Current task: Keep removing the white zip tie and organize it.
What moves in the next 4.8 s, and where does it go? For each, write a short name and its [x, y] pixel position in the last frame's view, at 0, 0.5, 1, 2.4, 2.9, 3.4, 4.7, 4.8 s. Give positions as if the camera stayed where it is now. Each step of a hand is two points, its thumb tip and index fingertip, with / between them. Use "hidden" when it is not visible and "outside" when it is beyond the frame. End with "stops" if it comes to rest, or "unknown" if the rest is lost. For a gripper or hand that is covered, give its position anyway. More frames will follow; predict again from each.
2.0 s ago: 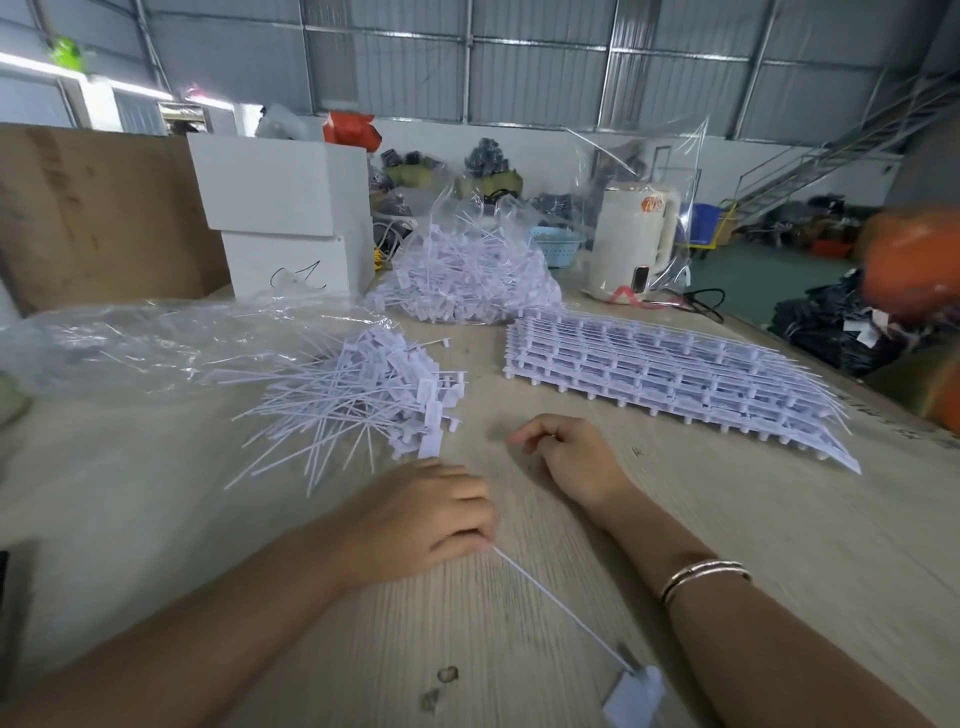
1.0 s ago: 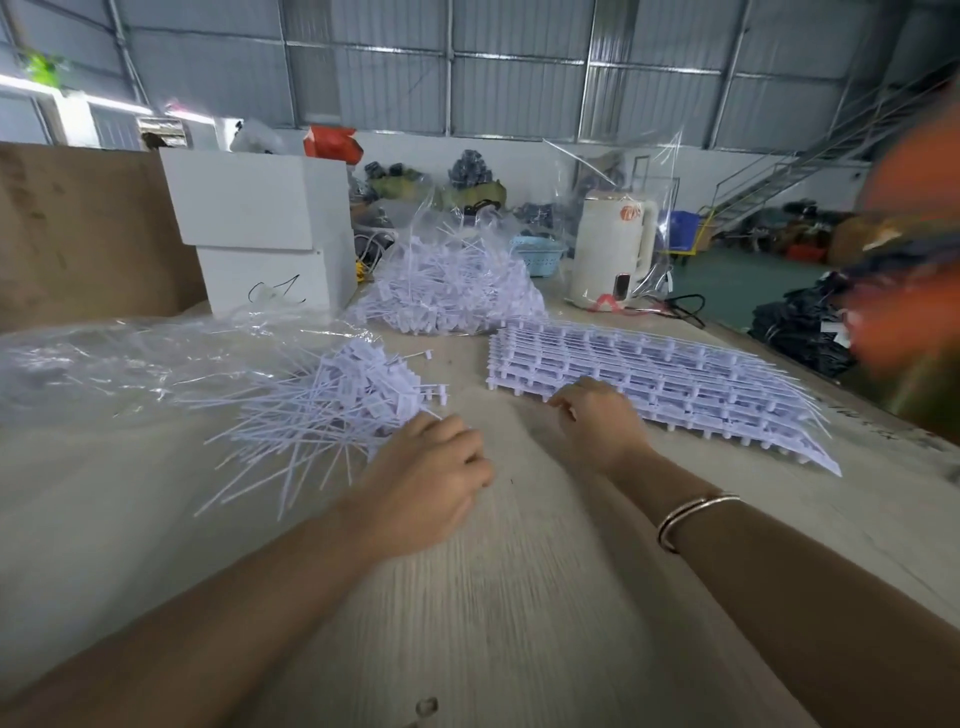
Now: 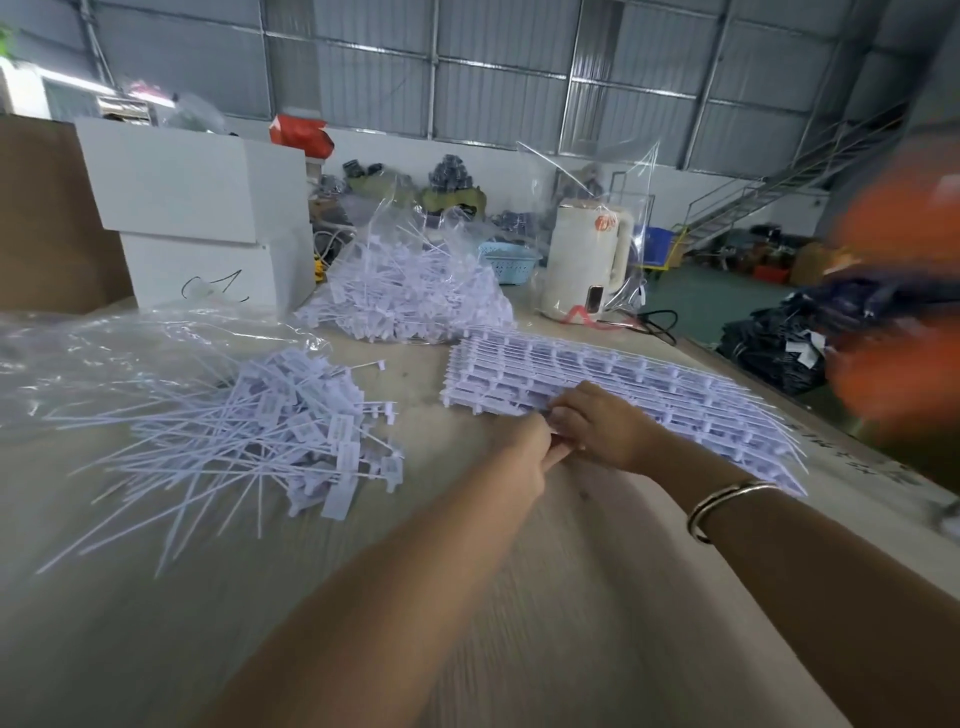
strip of white zip ties: [578, 420] [508, 491] [394, 534] [559, 510] [551, 514] [544, 505] [548, 533] [544, 531]
left hand: [547, 426]/[562, 409] [414, 405]/[432, 414] [433, 458]/[438, 464] [353, 512]/[362, 523] [344, 491]/[363, 502] [342, 503]/[343, 513] [338, 490]/[336, 528] [354, 508]/[345, 517]
right hand: [553, 413]/[549, 415] [571, 424]/[555, 420] [453, 439]/[402, 400] [370, 509]/[358, 493] [352, 527]/[354, 482] [384, 498]/[381, 513] [376, 518]/[375, 494] [372, 522]/[368, 510]

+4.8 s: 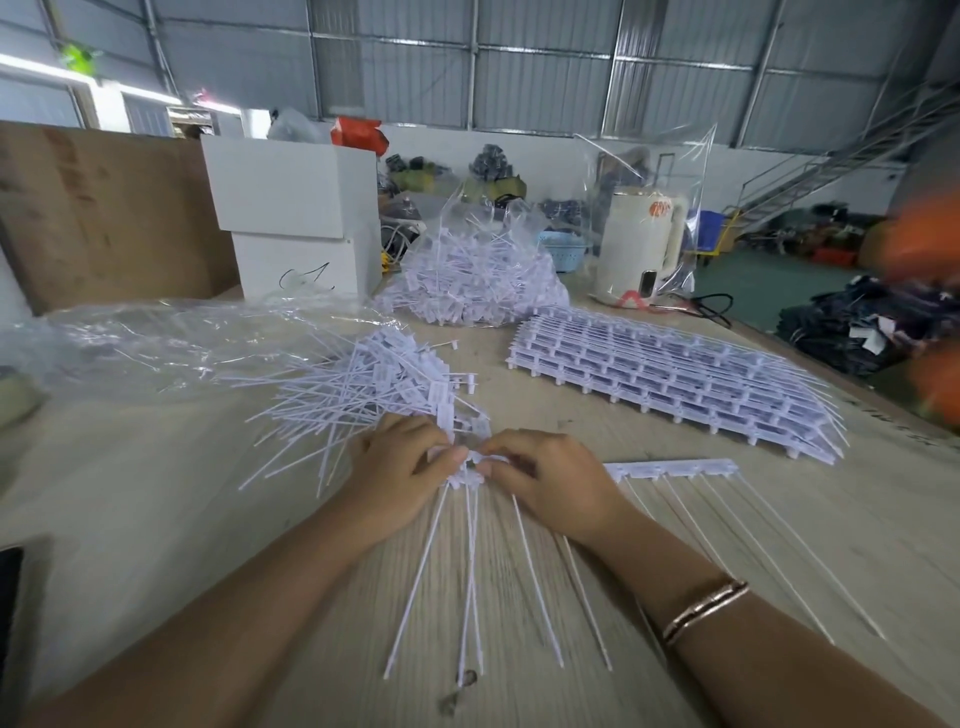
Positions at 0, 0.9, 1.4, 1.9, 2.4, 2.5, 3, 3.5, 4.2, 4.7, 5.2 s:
strip of white zip ties: [618, 471] [597, 459] [615, 459] [585, 456] [553, 461] [553, 458] [573, 454] [539, 456] [541, 459] [528, 453] [505, 440]
left hand: [468, 446]/[451, 460] [454, 431]/[454, 437] [454, 426]/[449, 437] [470, 436]/[463, 444] [463, 440]/[447, 440] [470, 434]/[451, 440] [451, 413]/[452, 413] [460, 434]/[451, 436] [476, 438]/[469, 445] [454, 427]/[455, 434] [443, 411]/[451, 421]
right hand: [476, 462]/[470, 454] [476, 454]/[472, 424] [508, 413]/[499, 434] [455, 465]/[460, 424] [486, 453]/[479, 442] [487, 444]/[483, 469] [476, 449]/[473, 413] [487, 454]/[480, 444] [464, 462]/[464, 409] [486, 448]/[484, 448] [492, 418]/[487, 445]

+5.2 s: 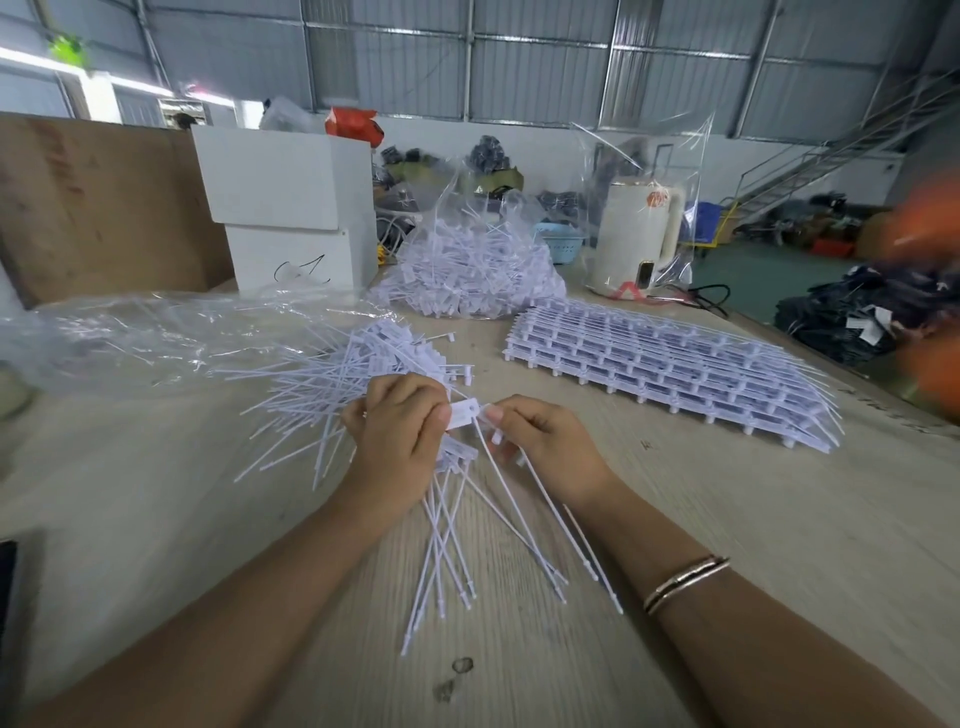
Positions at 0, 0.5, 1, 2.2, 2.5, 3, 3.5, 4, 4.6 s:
strip of white zip ties: [502, 431] [494, 433] [488, 447] [472, 437] [488, 424] hidden hidden hidden hidden
bunch of white zip ties: hidden hidden hidden hidden hidden [444, 495] [445, 493] [441, 378] [389, 353]
left hand: [440, 402]/[448, 413] [421, 409]/[418, 400] [448, 422]/[441, 430] [463, 421]/[452, 427] [445, 394]/[441, 413] [395, 365]/[379, 399] [497, 495]/[411, 512] [429, 397]/[429, 380] [389, 381]/[397, 313]
right hand: [489, 409]/[484, 436] [466, 434]/[472, 414] [479, 455]/[479, 439] [472, 442]/[472, 446] [494, 410]/[478, 426] [472, 408]/[465, 377] [490, 476]/[462, 492] [594, 410]/[560, 401] [569, 425]/[527, 423]

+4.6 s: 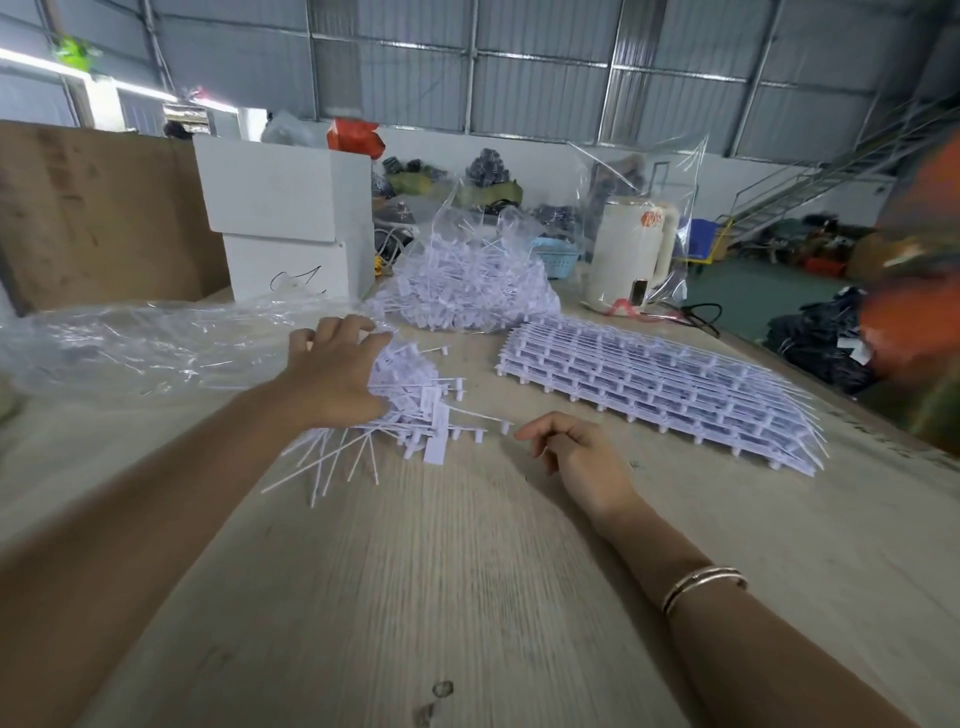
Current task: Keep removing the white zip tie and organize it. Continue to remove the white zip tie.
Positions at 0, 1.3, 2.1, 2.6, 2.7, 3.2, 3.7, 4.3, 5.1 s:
strip of white zip ties: hidden [616, 396] [547, 413] [464, 462] [464, 463] [570, 417] [599, 450] [587, 451] [589, 460]
left hand: [381, 396]/[391, 328] [596, 362]/[614, 381] [460, 346]/[480, 354] [508, 349]/[516, 369] [492, 336]/[537, 375] [483, 464]/[497, 468] [432, 476]/[452, 450] [439, 451]/[422, 465] [437, 453]/[431, 470]
right hand: [560, 443]/[518, 441] [628, 373]/[626, 362] [629, 379]/[622, 396] [562, 387]/[512, 351] [531, 400]/[497, 364] [631, 388]/[621, 378] [466, 473]/[448, 428] [453, 444]/[450, 449] [460, 473]/[459, 450]

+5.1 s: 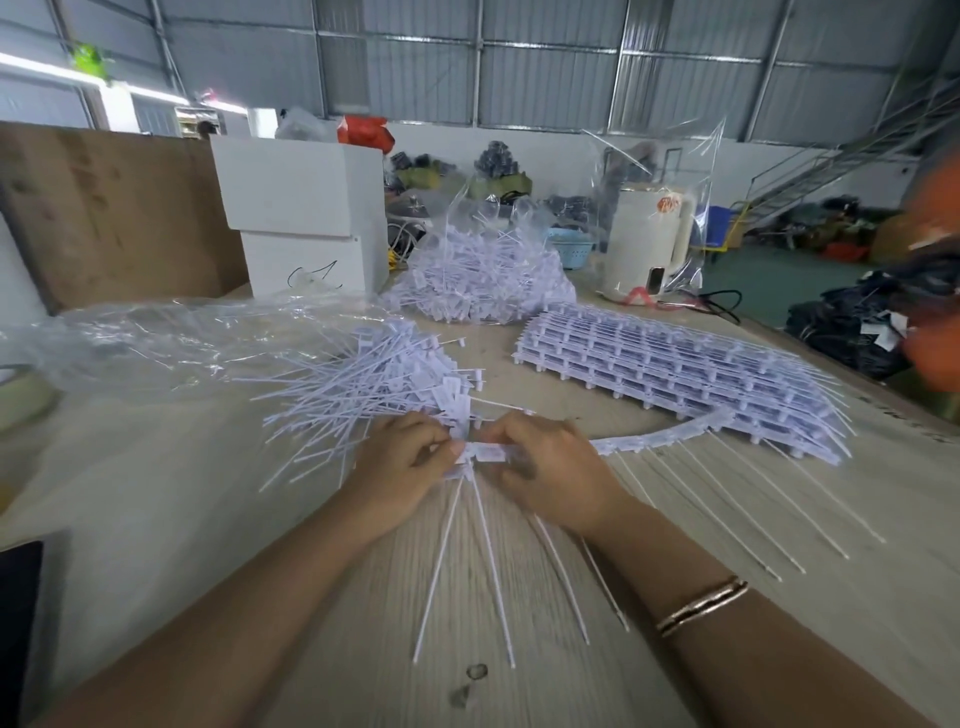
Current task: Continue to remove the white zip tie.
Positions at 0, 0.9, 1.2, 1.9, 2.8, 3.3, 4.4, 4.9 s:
strip of white zip ties: [612, 446] [594, 441] [609, 453] [616, 462] [640, 452] [560, 447] [531, 447] [548, 443]
left hand: [458, 441]/[453, 457] [471, 433]/[466, 439] [471, 445]/[451, 448] [451, 414]/[447, 413] [445, 428]/[447, 444] [454, 432]/[452, 444] [461, 421]/[451, 431] [455, 420]/[451, 434]
right hand: [482, 460]/[480, 437] [460, 458]/[461, 418] [483, 461]/[482, 443] [478, 451]/[485, 426] [528, 412]/[527, 418] [492, 456]/[488, 431] [461, 454]/[466, 418] [501, 417]/[493, 430]

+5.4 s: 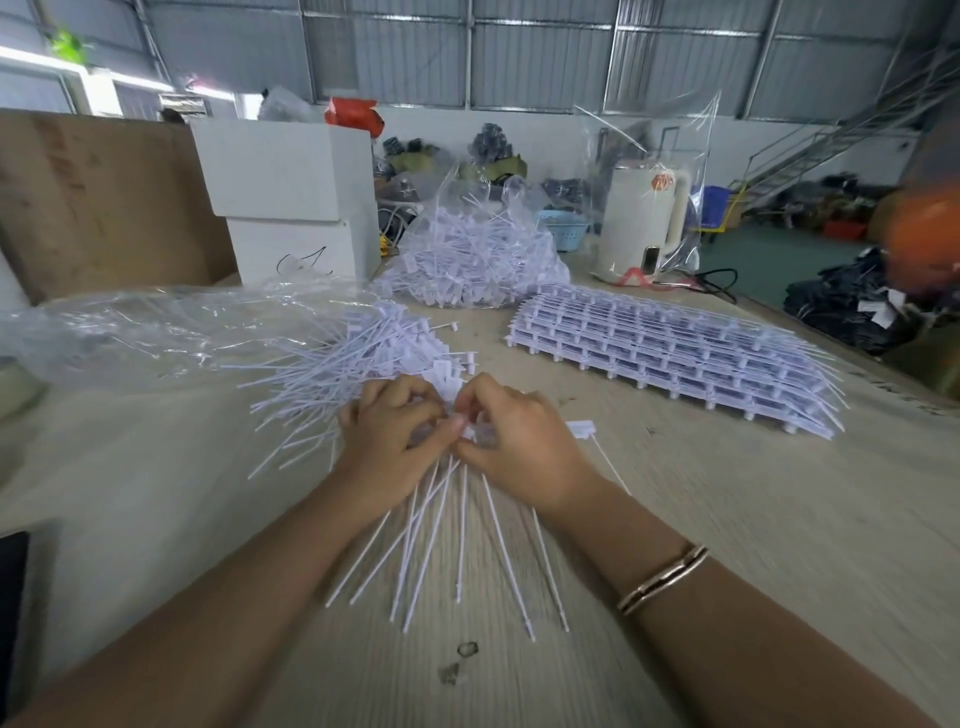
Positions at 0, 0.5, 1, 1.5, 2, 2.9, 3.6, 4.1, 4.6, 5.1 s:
strip of white zip ties: [518, 431] [497, 423] [506, 410] [482, 427] [536, 394] [473, 410] hidden hidden hidden hidden
bunch of white zip ties: hidden hidden hidden hidden hidden hidden [433, 499] [447, 387] [388, 340] hidden
left hand: [461, 414]/[455, 421] [458, 414]/[441, 420] [435, 393]/[426, 391] [435, 400]/[432, 410] [424, 385]/[428, 402] [442, 398]/[440, 402] [458, 410]/[373, 470] [432, 407]/[434, 387] [382, 348]/[378, 315] [510, 396]/[513, 384]
right hand: [444, 432]/[457, 405] [481, 416]/[475, 430] [485, 408]/[484, 381] [469, 435]/[469, 406] [524, 376]/[514, 392] [480, 406]/[471, 422] [512, 379]/[503, 424] [589, 353]/[543, 395] [570, 358]/[530, 403] [532, 383]/[516, 429]

